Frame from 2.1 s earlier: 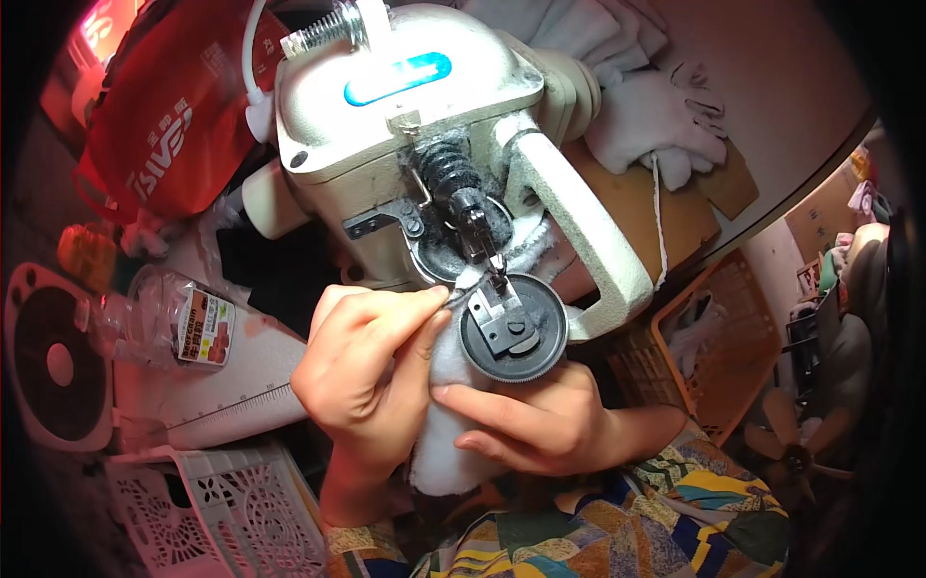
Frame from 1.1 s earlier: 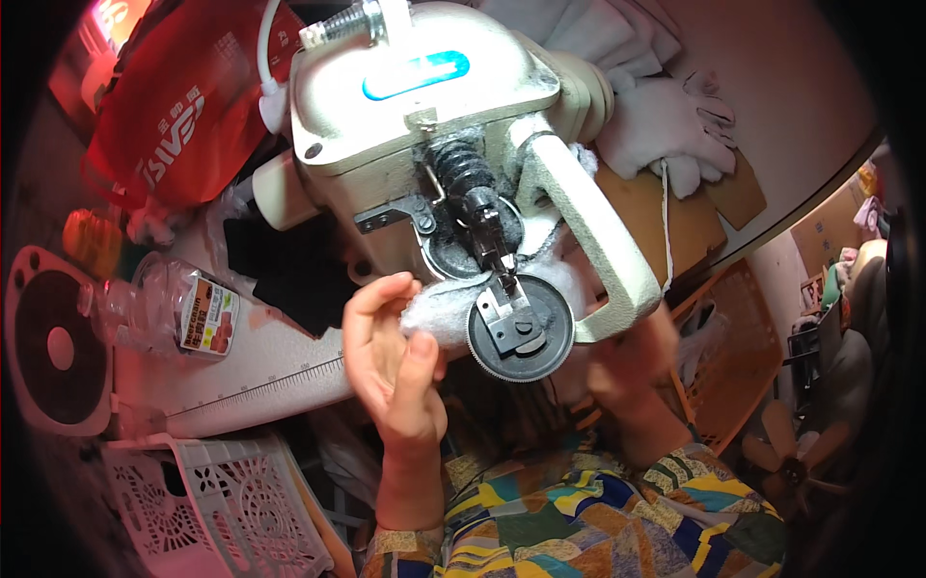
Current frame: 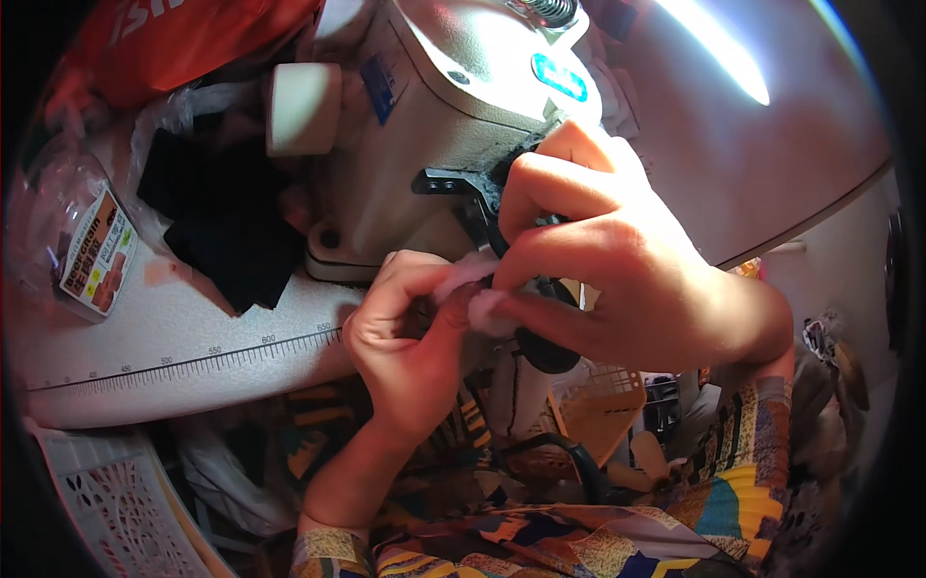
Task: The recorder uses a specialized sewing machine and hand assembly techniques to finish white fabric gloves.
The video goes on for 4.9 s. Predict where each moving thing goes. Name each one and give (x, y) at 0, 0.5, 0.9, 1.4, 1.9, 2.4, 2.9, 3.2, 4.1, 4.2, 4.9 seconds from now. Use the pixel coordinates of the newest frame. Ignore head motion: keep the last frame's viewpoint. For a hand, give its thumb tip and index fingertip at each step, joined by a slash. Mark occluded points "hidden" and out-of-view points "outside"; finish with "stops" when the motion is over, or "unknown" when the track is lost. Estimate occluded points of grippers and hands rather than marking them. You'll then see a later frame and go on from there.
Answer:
white fleece glove with dark seams: (492, 311) (486, 308) (478, 310) (491, 302) (517, 399) (478, 409) (483, 413) (453, 419) (435, 428) (430, 428) (417, 364)
left hand: (474, 288)/(471, 278) (459, 288)/(465, 277) (482, 308)/(473, 285) (483, 300)/(464, 291) (487, 307)/(478, 300) (447, 312)/(467, 295) (459, 307)/(466, 292) (448, 312)/(466, 292) (440, 310)/(457, 295) (437, 317)/(450, 294) (467, 316)/(458, 301)
right hand: (507, 315)/(525, 293) (495, 298)/(525, 283) (495, 294)/(520, 286) (737, 334)/(732, 300) (689, 321)/(683, 302) (459, 334)/(472, 312) (451, 330)/(466, 307) (407, 358)/(420, 309) (392, 380)/(407, 314) (388, 378)/(402, 318) (400, 373)/(399, 331)

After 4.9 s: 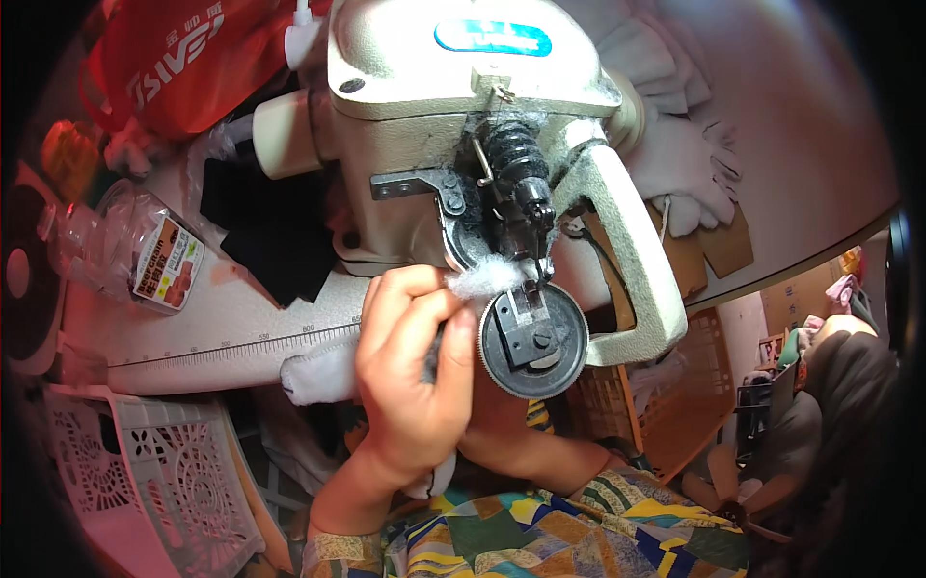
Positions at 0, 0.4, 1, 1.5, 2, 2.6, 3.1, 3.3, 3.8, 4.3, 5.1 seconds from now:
white fleece glove with dark seams: (431, 361) (417, 364) (417, 370) (328, 363) (433, 349) (405, 348) (379, 330) (377, 364) (416, 317) (434, 324) (459, 432)
left hand: (470, 318)/(461, 301) (463, 321)/(452, 312) (458, 322)/(455, 314) (464, 317)/(465, 308) (433, 366)/(414, 351) (416, 358)/(414, 319) (372, 374)/(366, 350) (362, 378)/(353, 353) (399, 314)/(408, 287) (417, 321)/(425, 294) (435, 435)/(448, 418)
right hand: (428, 367)/(428, 326) (428, 380)/(425, 344) (430, 376)/(420, 326) (428, 376)/(422, 338) (406, 412)/(431, 361) (416, 426)/(444, 347) (429, 431)/(450, 360) (436, 428)/(448, 369) (587, 317)/(574, 284) (595, 249)/(574, 229) (511, 383)/(507, 380)

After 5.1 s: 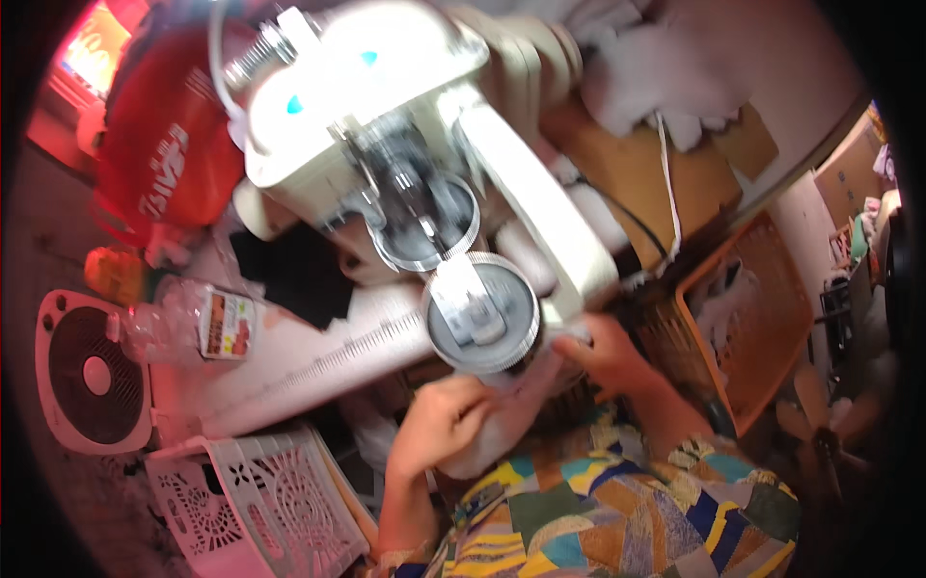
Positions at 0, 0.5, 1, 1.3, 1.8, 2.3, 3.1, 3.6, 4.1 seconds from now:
white fleece glove with dark seams: (509, 405) (523, 423) (519, 482) (539, 494) (549, 484) (553, 482) (550, 481) (525, 431) (513, 424)
left hand: (487, 412)/(495, 393) (484, 402)/(483, 423) (467, 433)/(456, 442) (524, 466)/(507, 446) (531, 468)/(484, 459) (499, 462)/(471, 461) (493, 467)/(481, 413) (431, 361)/(447, 361) (528, 456)/(495, 442)
right hand: (549, 346)/(549, 343) (536, 413)/(521, 336) (517, 454)/(510, 390) (504, 459)/(496, 382) (552, 446)/(556, 438) (584, 394)/(523, 394) (538, 453)/(516, 435) (589, 466)/(568, 416) (553, 428)/(555, 418)

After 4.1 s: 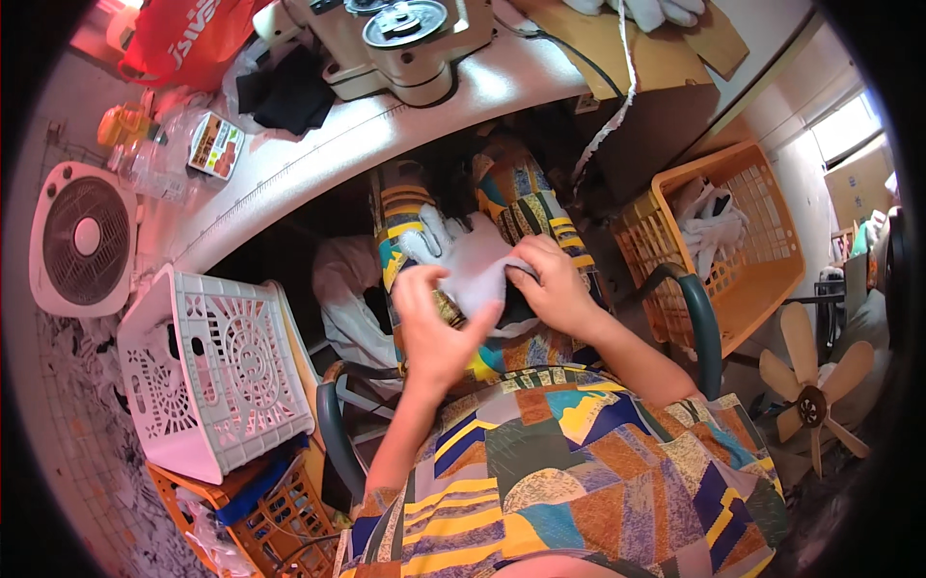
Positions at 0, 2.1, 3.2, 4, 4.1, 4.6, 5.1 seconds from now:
white fleece glove with dark seams: (466, 260) (467, 303) (447, 255) (506, 263) (506, 269) (474, 277) (488, 258)
left hand: (478, 301)/(444, 276) (448, 334)/(427, 295) (429, 257)/(391, 295) (521, 294)/(507, 290) (521, 309)/(506, 301) (444, 251)/(440, 228) (498, 295)/(471, 259)
right hand: (508, 274)/(512, 265) (492, 294)/(489, 233) (487, 252)/(505, 229) (489, 237)/(476, 210) (485, 242)/(482, 214) (498, 319)/(429, 205) (481, 264)/(473, 226)

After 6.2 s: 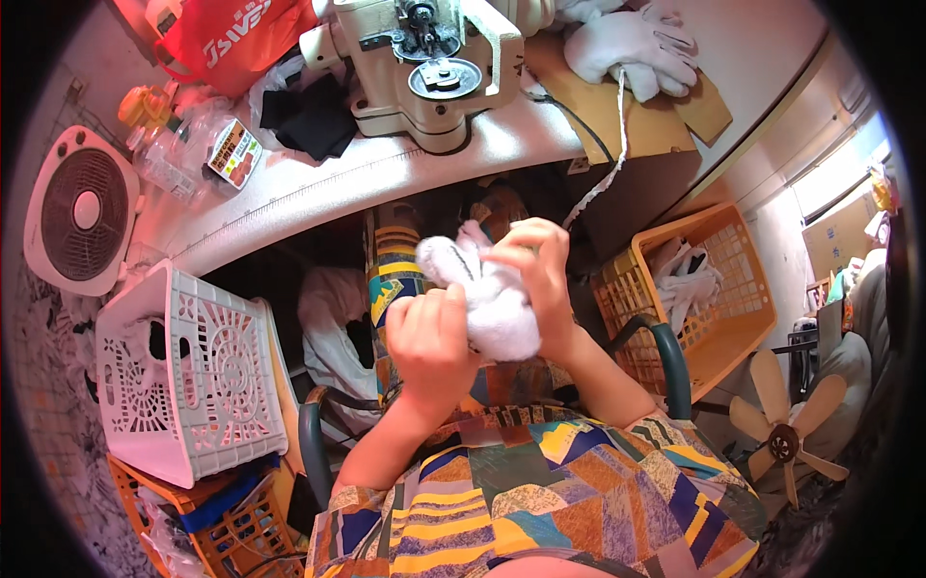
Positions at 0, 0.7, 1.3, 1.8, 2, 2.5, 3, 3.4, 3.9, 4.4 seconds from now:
white fleece glove with dark seams: (485, 296) (503, 297) (482, 298) (458, 268) (476, 256) (552, 230) (542, 282) (563, 302) (573, 280) (582, 221)
left hand: (472, 320)/(459, 289) (475, 313)/(467, 282) (438, 289)/(436, 268) (470, 314)/(452, 308) (498, 329)/(467, 304) (516, 284)/(525, 256) (491, 256)/(512, 235) (517, 280)/(536, 259) (558, 330)/(564, 301) (542, 297)/(554, 276)
right hand: (480, 295)/(486, 252) (494, 286)/(513, 265) (496, 335)/(470, 235) (498, 276)/(506, 249) (522, 255)/(526, 243) (543, 245)/(563, 234) (575, 318)/(548, 235) (633, 271)/(560, 219) (575, 234)/(602, 196) (552, 273)/(557, 249)

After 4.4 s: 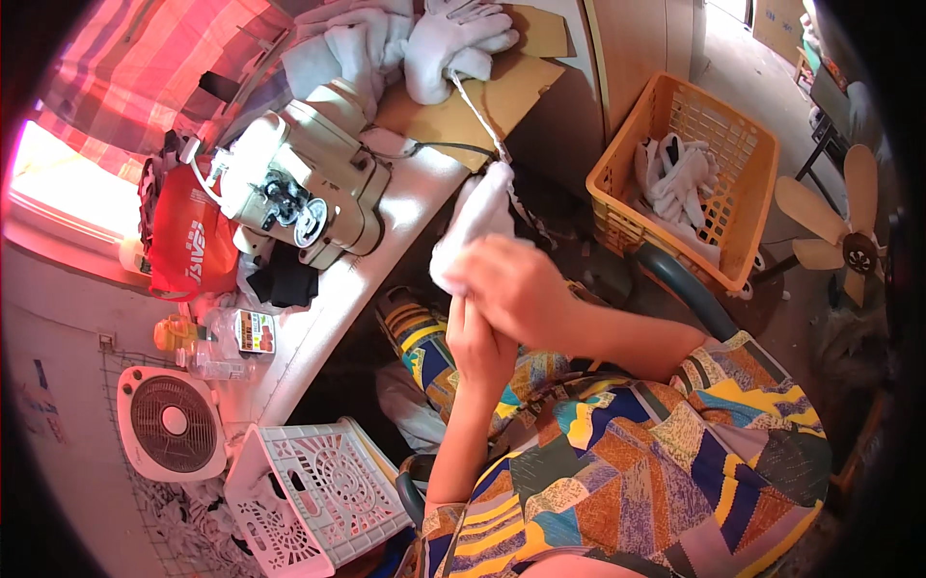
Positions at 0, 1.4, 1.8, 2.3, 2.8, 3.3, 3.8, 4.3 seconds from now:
white fleece glove with dark seams: (475, 234) (385, 308) (384, 320) (392, 344) (375, 338) (441, 319) (480, 317) (506, 334)
left hand: (495, 308)/(491, 287) (402, 312)/(396, 282) (385, 351)/(373, 316) (387, 393)/(365, 351) (446, 335)/(378, 304) (507, 330)/(449, 259) (529, 325)/(513, 265) (570, 330)/(564, 280)
right hand: (472, 293)/(456, 276) (469, 370)/(454, 358) (450, 379)/(441, 368) (449, 400)/(439, 395) (447, 408)/(395, 340) (506, 229)/(425, 248) (530, 185)/(469, 196) (505, 236)/(518, 251)

